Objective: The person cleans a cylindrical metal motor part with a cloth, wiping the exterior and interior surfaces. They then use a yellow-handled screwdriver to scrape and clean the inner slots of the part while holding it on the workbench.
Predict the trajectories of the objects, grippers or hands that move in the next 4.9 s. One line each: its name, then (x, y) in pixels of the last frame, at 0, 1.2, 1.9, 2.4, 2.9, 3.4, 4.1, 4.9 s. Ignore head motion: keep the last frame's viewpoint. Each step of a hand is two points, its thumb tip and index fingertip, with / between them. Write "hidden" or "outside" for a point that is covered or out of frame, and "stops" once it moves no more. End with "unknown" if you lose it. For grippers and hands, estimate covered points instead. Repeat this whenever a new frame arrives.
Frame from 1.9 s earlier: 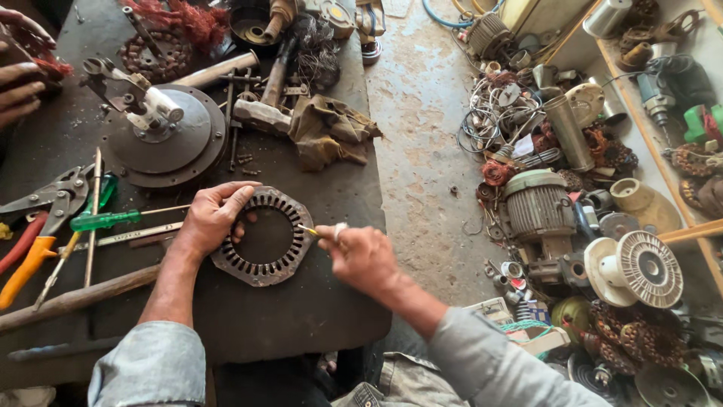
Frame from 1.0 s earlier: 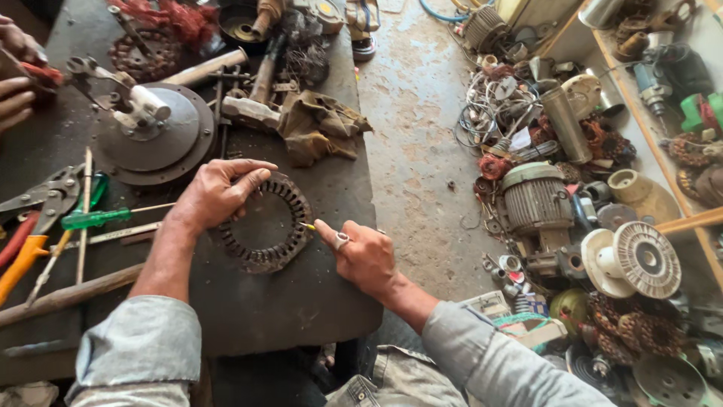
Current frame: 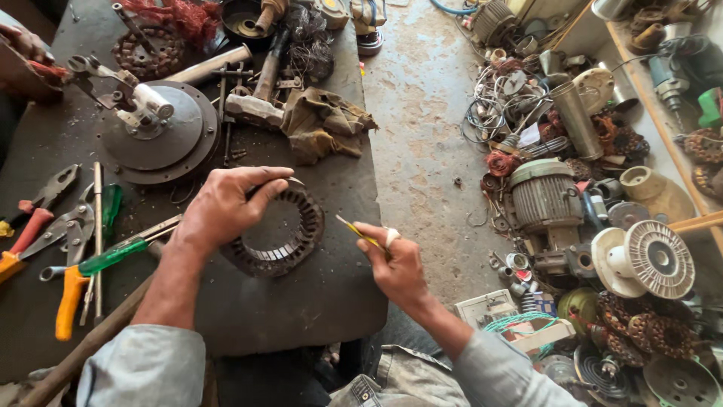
slotted metal stator ring: (272, 228) (290, 217) (279, 232) stops
small yellow-handled screwdriver: (358, 233) (352, 243) (328, 232) (327, 231) (321, 229) (323, 228) (326, 227) (315, 226)
left hand: (282, 186)/(286, 169) (324, 177)/(321, 168) (304, 191)/(306, 177) (308, 187)/(307, 175) (305, 190)/(304, 178) (300, 187)/(299, 176) (302, 189)/(301, 177) (310, 190)/(306, 182)
right hand: (361, 242)/(357, 226) (354, 248)/(354, 237) (334, 243)/(338, 240) (336, 233)/(332, 225) (327, 232)/(324, 226) (331, 235)/(327, 226) (333, 232)/(330, 222) (324, 230)/(320, 223)

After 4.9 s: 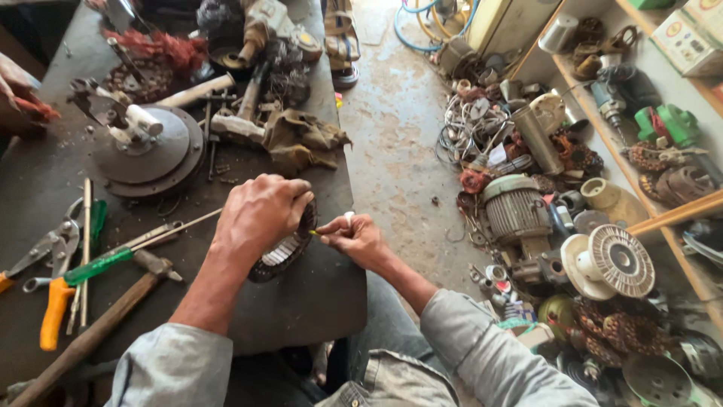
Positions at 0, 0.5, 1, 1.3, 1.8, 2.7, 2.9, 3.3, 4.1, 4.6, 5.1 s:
slotted metal stator ring: (281, 237) (278, 230) (267, 229) (265, 230) (271, 223) (290, 211) (285, 210) (283, 213) (279, 217) (290, 220) (297, 221)
small yellow-handled screwdriver: (316, 234) (321, 228) (349, 253) (359, 254) (363, 253) (342, 223) (329, 220) (333, 222) (326, 219) (338, 225) (341, 226)
left hand: (312, 195)/(308, 189) (299, 189)/(294, 179) (278, 190)/(280, 180) (279, 185)/(281, 176) (281, 180)/(283, 179) (316, 171)/(313, 171) (312, 172)/(309, 173) (309, 173)/(307, 171) (297, 172)/(298, 174) (314, 178)/(310, 173) (327, 183)/(322, 178)
right hand: (324, 238)/(320, 232) (327, 230)/(326, 232) (362, 262)/(356, 258) (367, 264)/(361, 260) (371, 264)/(364, 260) (341, 224)/(336, 213) (343, 234)/(332, 221) (338, 226)/(332, 218) (345, 233)/(328, 214) (344, 235)/(340, 226) (343, 232)/(339, 229)

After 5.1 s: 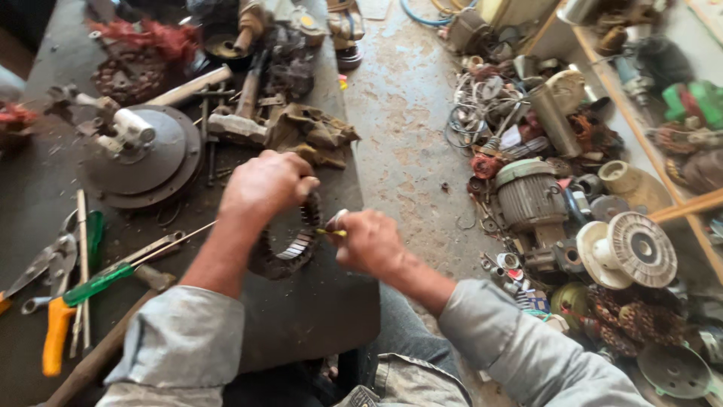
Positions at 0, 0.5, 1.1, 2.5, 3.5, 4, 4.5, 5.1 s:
slotted metal stator ring: (285, 230) (274, 222) (280, 227) (287, 237) (279, 239) (277, 239) (273, 216) (277, 228)
small yellow-handled screwdriver: (333, 232) (326, 225) (330, 226) (332, 235) (335, 236) (332, 234) (365, 236) (323, 223)
left hand: (315, 186)/(311, 180) (305, 179)/(303, 173) (314, 184)/(309, 174) (324, 193)/(317, 188) (313, 192)/(308, 187) (309, 190)/(303, 184) (300, 171)/(299, 165) (308, 181)/(302, 174)
right hand: (335, 238)/(331, 234) (335, 233)/(336, 231) (343, 232)/(345, 235) (325, 239)/(320, 234) (327, 240)/(329, 240) (328, 238)/(328, 235) (365, 243)/(361, 228) (329, 229)/(328, 228)

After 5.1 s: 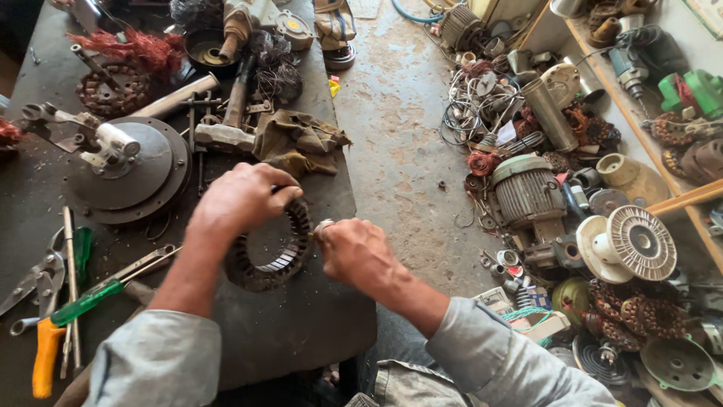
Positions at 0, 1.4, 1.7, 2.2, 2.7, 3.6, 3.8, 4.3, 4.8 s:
slotted metal stator ring: (269, 242) (242, 261) (240, 262) (226, 276) (217, 284) (210, 288) stops
small yellow-handled screwdriver: (315, 234) (350, 270) (348, 274) (307, 301) (285, 286) (292, 280) (289, 279) (273, 278) (273, 284)
left hand: (298, 193)/(293, 186) (250, 216)/(251, 199) (246, 217)/(246, 200) (203, 245)/(202, 224) (190, 254)/(181, 236) (182, 264)/(169, 247) (174, 265)/(164, 248) stops
right hand: (322, 240)/(320, 239) (357, 285)/(354, 273) (354, 289)/(354, 276) (310, 309)/(307, 293) (285, 291)/(282, 280) (294, 273)/(292, 275) (293, 274)/(287, 275) (280, 281)/(274, 275) (290, 286)/(277, 282)

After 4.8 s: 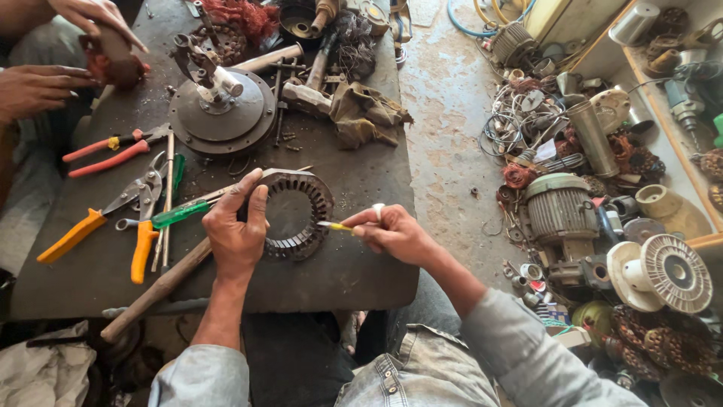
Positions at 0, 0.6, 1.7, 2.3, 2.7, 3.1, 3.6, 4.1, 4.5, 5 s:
left hand: (265, 187)/(258, 172) (268, 187)/(260, 171) (262, 183)/(259, 168) (261, 183)/(258, 168) (260, 182)/(258, 168) (262, 181)/(258, 166) (263, 180)/(259, 166) (267, 178)/(259, 164) (280, 183)/(271, 167) (307, 171)/(273, 155)

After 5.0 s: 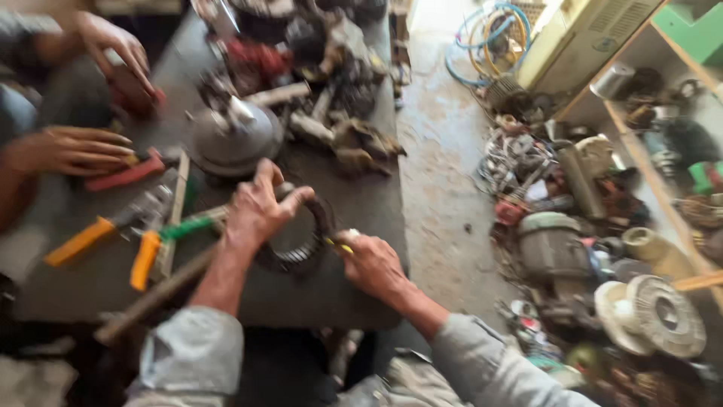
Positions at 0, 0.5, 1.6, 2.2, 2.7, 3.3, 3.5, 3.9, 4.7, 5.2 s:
slotted metal stator ring: (294, 231) (291, 230) (284, 229) (283, 234) (279, 234) (283, 234) (285, 232) (281, 233) (289, 235) (284, 232)
small yellow-handled screwdriver: (340, 245) (337, 247) (327, 243) (326, 244) (324, 244) (332, 246) (329, 242) (326, 244) (357, 242) (362, 245)
left hand: (305, 194)/(275, 178) (308, 190)/(286, 184) (300, 189)/(279, 182) (291, 190)/(273, 188) (286, 190)/(267, 187) (292, 191)/(270, 186) (295, 190)/(271, 185) (292, 192)/(269, 187) (301, 198)/(277, 187) (294, 191)/(270, 184)
right hand: (344, 255)/(339, 244) (337, 252)/(338, 244) (337, 255)/(333, 243) (341, 254)/(332, 242) (343, 258)/(330, 239) (335, 250)/(334, 245) (335, 252)/(336, 250) (336, 253)/(334, 246) (358, 249)/(358, 237) (363, 252)/(363, 236)

